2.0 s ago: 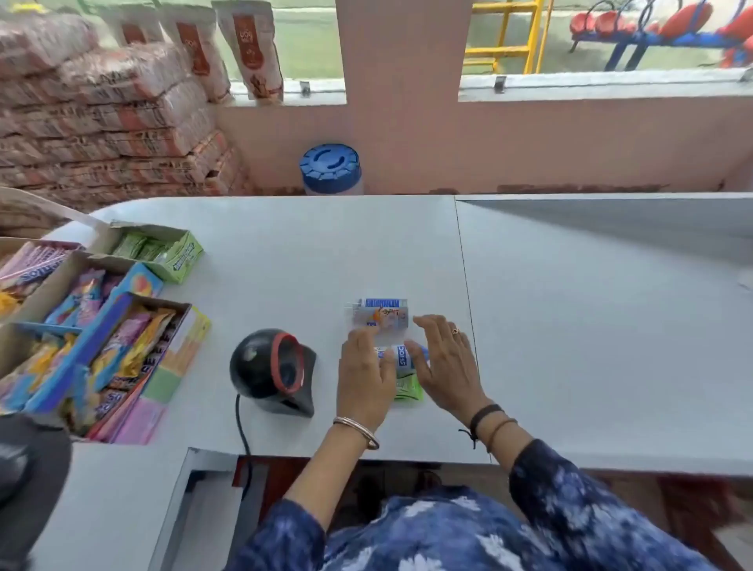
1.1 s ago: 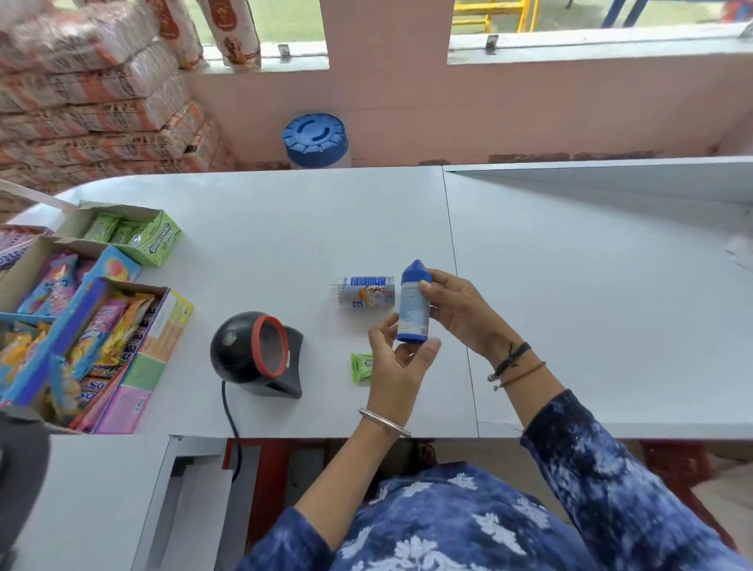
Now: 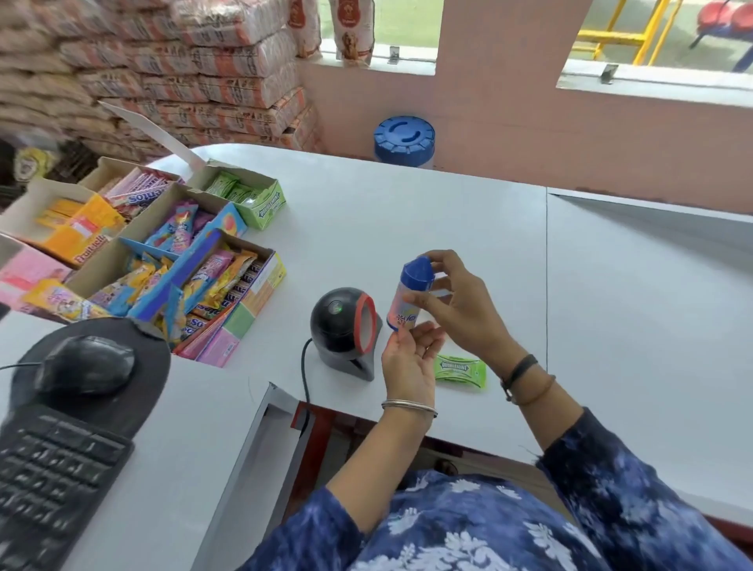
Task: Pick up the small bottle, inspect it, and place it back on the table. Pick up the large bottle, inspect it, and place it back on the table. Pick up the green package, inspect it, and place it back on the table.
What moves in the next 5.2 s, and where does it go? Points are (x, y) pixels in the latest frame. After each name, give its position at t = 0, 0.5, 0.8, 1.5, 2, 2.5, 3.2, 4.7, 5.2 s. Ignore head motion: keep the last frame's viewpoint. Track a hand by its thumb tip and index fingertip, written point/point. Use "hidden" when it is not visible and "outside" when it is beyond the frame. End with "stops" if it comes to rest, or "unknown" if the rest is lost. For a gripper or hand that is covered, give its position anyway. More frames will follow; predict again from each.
small bottle with blue cap: (409, 294) (513, 258) stops
large clear bottle with blue label: hidden (457, 297) (468, 295) (528, 267) (433, 293) (415, 294) (505, 296) stops
green package: (460, 371) (460, 371) (460, 371) (460, 371) (460, 371) (460, 371) (456, 333) (467, 341) (496, 339)
left hand: (407, 326)/(421, 315) (432, 306)/(434, 274) (472, 291)/(446, 294) (555, 317)/(506, 292) (446, 319)/(427, 309) (421, 326)/(422, 317) (445, 347)/(452, 341) (444, 339)/(445, 319) (467, 359)/(485, 348)
right hand: (408, 292)/(418, 261) (505, 262)/(524, 239) (471, 321)/(473, 282) (554, 255)/(505, 241) (431, 291)/(437, 272) (405, 301)/(416, 264) (502, 314)/(515, 324) (481, 349)/(479, 337) (524, 373)/(512, 352)

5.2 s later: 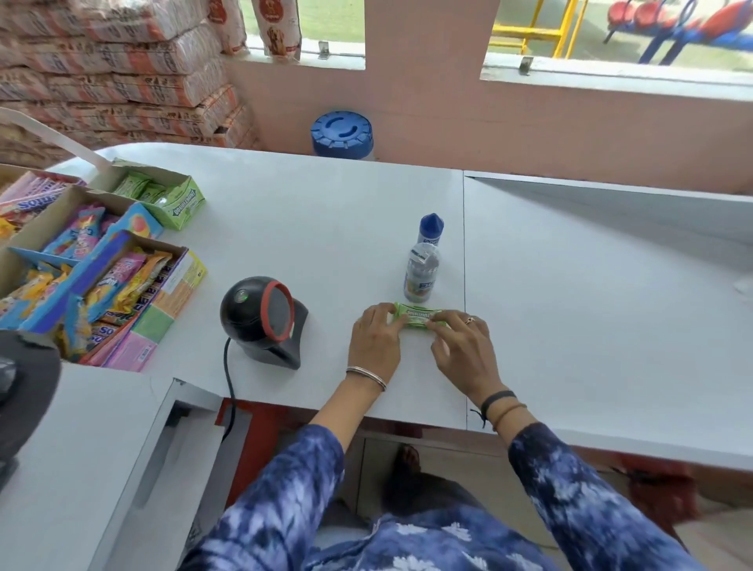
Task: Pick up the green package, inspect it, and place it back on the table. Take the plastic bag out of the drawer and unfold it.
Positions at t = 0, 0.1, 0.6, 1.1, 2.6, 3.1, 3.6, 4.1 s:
white plastic bag with red logo: hidden hidden hidden hidden (366, 31) (367, 165) (364, 156) (364, 158)
left hand: (387, 338)/(405, 325) (385, 349)/(394, 331) outside/(148, 561) outside (353, 51)/(320, 82) (369, 160)/(371, 165) (366, 150)/(366, 156) (364, 161)/(359, 155)
right hand: (443, 344)/(430, 326) (433, 343)/(422, 325) (202, 557)/(177, 536) (183, 551)/(147, 532) (409, 45)/(405, 38) (381, 137)/(384, 151) (389, 123)/(389, 139) (363, 144)/(391, 151)

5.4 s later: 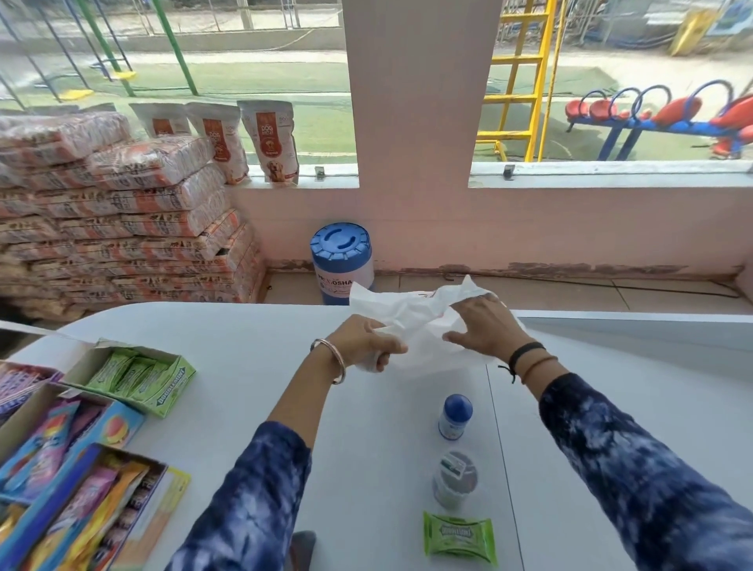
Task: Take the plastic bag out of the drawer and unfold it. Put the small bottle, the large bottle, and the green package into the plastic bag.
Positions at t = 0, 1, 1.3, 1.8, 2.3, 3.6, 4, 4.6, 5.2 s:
small bottle with blue cap: (454, 417) (430, 339) (406, 379) (406, 379) (406, 379) (406, 379) hidden hidden hidden
large clear bottle with blue label: (454, 479) (454, 479) (454, 483) (424, 360) (421, 355) (421, 355) (419, 356) hidden hidden
green package: (459, 536) (459, 536) (459, 536) (459, 536) (459, 536) (459, 536) (405, 389) hidden hidden
white plastic bag with red logo: (418, 326) (398, 337) (410, 345) (399, 343) (409, 346) (404, 348) (410, 347) (417, 260) (418, 412)
left hand: (407, 344)/(397, 352) (394, 339)/(396, 351) (388, 345)/(391, 354) (387, 347)/(393, 355) (387, 342)/(392, 349) (388, 349)/(393, 359) (395, 342)/(400, 351) (399, 180)/(375, 184) (396, 483)/(357, 473)
right hand: (445, 333)/(448, 308) (428, 349)/(438, 335) (429, 478)/(444, 423) (422, 369)/(436, 338) (422, 430)/(435, 396) (436, 371)/(458, 366) (450, 328)/(461, 347) (454, 178)/(454, 178) (463, 490)/(474, 489)

